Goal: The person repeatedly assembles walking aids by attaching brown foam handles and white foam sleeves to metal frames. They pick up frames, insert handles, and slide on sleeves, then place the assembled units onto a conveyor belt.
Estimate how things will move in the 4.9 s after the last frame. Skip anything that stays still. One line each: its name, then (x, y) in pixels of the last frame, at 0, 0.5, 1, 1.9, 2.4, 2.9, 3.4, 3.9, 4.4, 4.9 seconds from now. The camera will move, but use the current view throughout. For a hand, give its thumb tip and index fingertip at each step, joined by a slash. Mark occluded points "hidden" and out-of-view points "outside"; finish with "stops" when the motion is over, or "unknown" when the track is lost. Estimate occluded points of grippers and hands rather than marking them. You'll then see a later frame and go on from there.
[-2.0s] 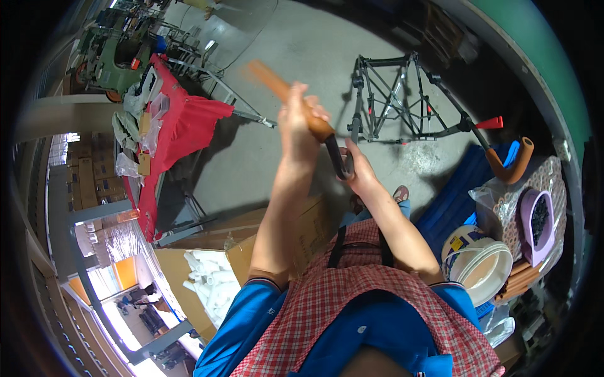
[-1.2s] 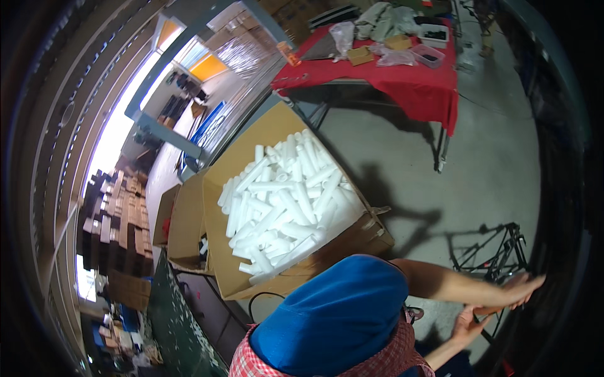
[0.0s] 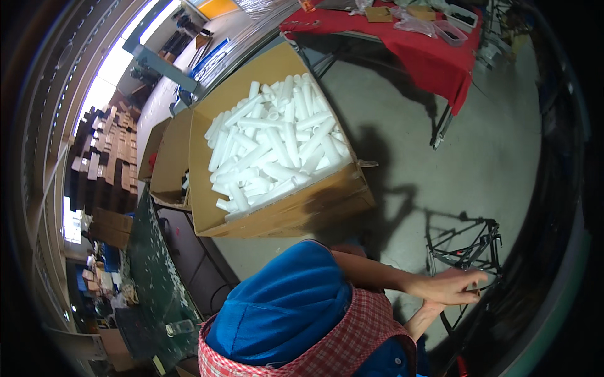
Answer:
black folding metal frame: (467, 256) (459, 257) (459, 260) (461, 284) (461, 284) (461, 284) (478, 287) (482, 288) (482, 290) (487, 305)
brown foam handle grip: (461, 296) (476, 305) (473, 310) (456, 293) stops
white foam sleeve: hidden hidden (278, 114) outside outside outside hidden outside stops
white foam sleeve: hidden hidden (265, 119) outside outside outside (412, 359) (417, 364) (422, 357) (512, 267)
left hand: (473, 293)/(481, 275) (298, 132)/(280, 121) (273, 101)/(262, 86) outside outside outside (443, 355)/(440, 354) (448, 359)/(439, 370) (453, 357)/(451, 356) (554, 237)/(562, 220)
right hand: (464, 283)/(460, 274) (470, 285)/(464, 273) (455, 295)/(450, 285) outside outside outside unknown

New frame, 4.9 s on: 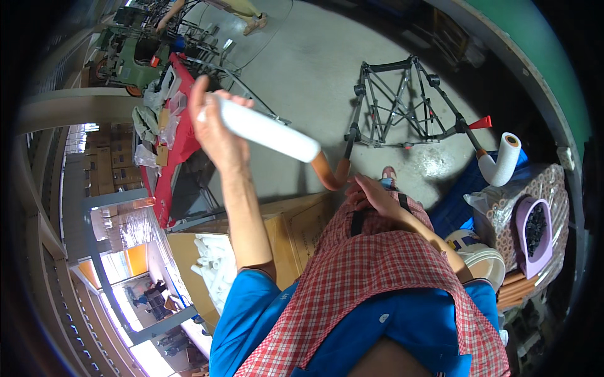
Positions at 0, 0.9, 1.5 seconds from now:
black folding metal frame: (396, 104) (392, 97) (398, 89)
brown foam handle grip: (327, 175) (339, 168) hidden
white foam sleeve: (502, 165) (502, 165) (508, 190)
white foam sleeve: (264, 130) (328, 171) (356, 200)
left hand: (212, 94)/(206, 79) (329, 169)/(327, 147) (368, 142)/(369, 140)
right hand: (360, 174)/(350, 182) (356, 157)/(346, 167) (456, 143)/(460, 145)

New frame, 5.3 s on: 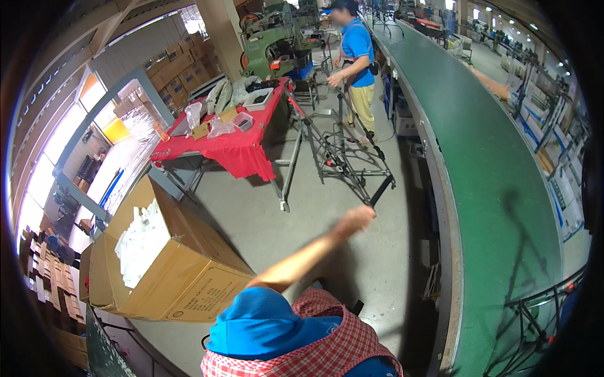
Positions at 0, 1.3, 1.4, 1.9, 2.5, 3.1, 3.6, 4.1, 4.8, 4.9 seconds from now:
black folding metal frame: (344, 156) (350, 166) (351, 169) (345, 197) (334, 257) (339, 265) (339, 265) (339, 265) (314, 267) (318, 269)
small black end cap: hidden hidden hidden hidden hidden hidden (262, 326) (228, 222) hidden hidden
small black end cap: hidden hidden hidden hidden outside outside (267, 340) (301, 345) (295, 344) (291, 341)
left hand: (371, 219)/(372, 216) (290, 97)/(289, 91) (298, 103)/(297, 98) (291, 161)/(289, 161) (279, 312)/(276, 313) (296, 341)/(308, 339) (255, 320)/(261, 321) (231, 218)/(233, 219) (231, 217)/(237, 223) (230, 216)/(237, 223)
right hand: outside (325, 329)/(322, 333) (329, 348)/(329, 350) outside outside outside (263, 340)/(271, 336) (297, 352)/(307, 345) (295, 347)/(304, 342) (290, 343)/(301, 342)

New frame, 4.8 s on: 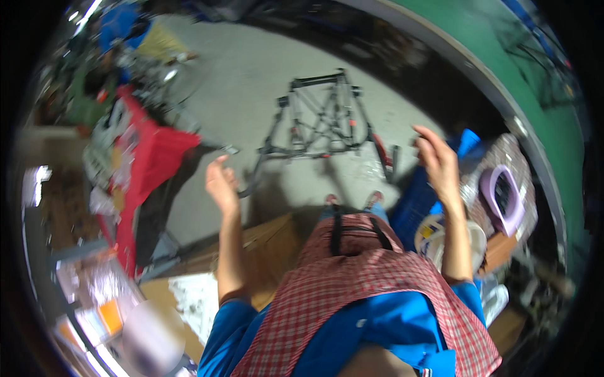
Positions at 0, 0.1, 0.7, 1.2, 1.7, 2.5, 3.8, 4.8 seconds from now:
black folding metal frame: (319, 118) (323, 116) (320, 115) (329, 131) (373, 161) (361, 153) (326, 114) (326, 114)
small black end cap: (415, 142) (410, 143) (398, 152) hidden hidden hidden hidden hidden
brown foam handle grip: hidden hidden hidden hidden hidden (462, 299) (470, 118) (405, 153)
brown foam handle grip: hidden hidden hidden hidden hidden (454, 299) (332, 143) (384, 106)
left hand: (215, 161)/(226, 160) (214, 164)/(226, 160) (217, 165)/(222, 159) (210, 158)/(217, 162) (298, 102)/(296, 92) (351, 106)/(347, 100) (363, 136)/(367, 138) (395, 124)/(401, 127)
right hand: (420, 143)/(416, 130) (413, 144)/(416, 133) (387, 159)/(394, 144) (374, 151)/(379, 141) (447, 292)/(446, 291) (459, 296)/(458, 296) (458, 111)/(445, 98) (406, 183)/(376, 188)

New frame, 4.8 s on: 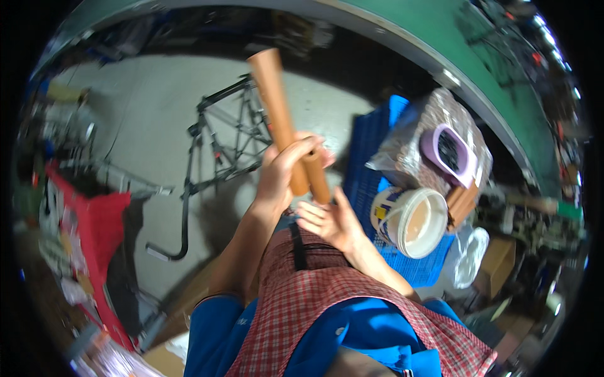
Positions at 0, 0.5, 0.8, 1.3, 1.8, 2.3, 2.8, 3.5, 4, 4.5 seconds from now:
black folding metal frame: (231, 132) (242, 136) (237, 138) (235, 137) (241, 137) (242, 137) (241, 136) (244, 137) (238, 136) (244, 135)
brown foam handle grip: (316, 176) (326, 186) (312, 187) (310, 186) (311, 191) (342, 154) (349, 159) stops
brown foam handle grip: (280, 121) (280, 151) (269, 152) (276, 154) (271, 159) (296, 133) (134, 235) (203, 197) (184, 248) (199, 261)
left hand: (299, 137)/(308, 136) (299, 170)/(308, 174) (284, 164)/(297, 174) (306, 165)/(314, 173) (282, 169)/(293, 172) (322, 135)/(326, 136) (127, 215)/(142, 220) (221, 211)/(215, 204) (148, 213)/(179, 215) (190, 241)/(208, 250)
right hand: (337, 185)/(307, 200) (300, 183)/(293, 185) (294, 168)/(295, 180) (304, 184)/(296, 180) (288, 179)/(284, 182) (336, 147)/(321, 147) (197, 218)/(195, 227) (226, 196)/(218, 197) (212, 224)/(205, 236) (224, 229)/(222, 232)

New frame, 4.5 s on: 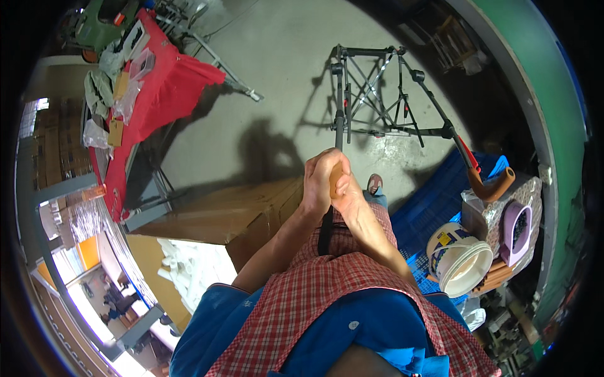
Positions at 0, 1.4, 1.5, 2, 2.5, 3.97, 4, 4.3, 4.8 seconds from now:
black folding metal frame: (377, 94) (359, 97) (361, 95) (375, 93) (375, 93) (375, 93) (375, 93) (371, 93) (405, 93)
brown foam handle grip: (335, 179) (380, 121) (385, 117) (366, 141) (334, 181) stops
white foam sleeve: hidden (219, 215) (203, 220) (269, 233) (443, 274) (564, 214) (569, 206) (551, 145) (510, 175)
white foam sleeve: hidden hidden (215, 230) (252, 268) (401, 254) (512, 148) (493, 135) (449, 189) (435, 165)
left hand: (332, 153)/(345, 174) (226, 214)/(221, 227) (213, 221)/(208, 232) (264, 271)/(222, 235) (403, 272)/(421, 208) (525, 156)/(521, 121) (505, 111)/(492, 89) (455, 154)/(461, 162) (453, 139)/(441, 124)
right hand: (330, 163)/(326, 164) (360, 122)/(347, 127) (368, 120)/(352, 122) (275, 225)/(251, 185) (443, 267)/(460, 236) (571, 217)/(583, 193) unknown

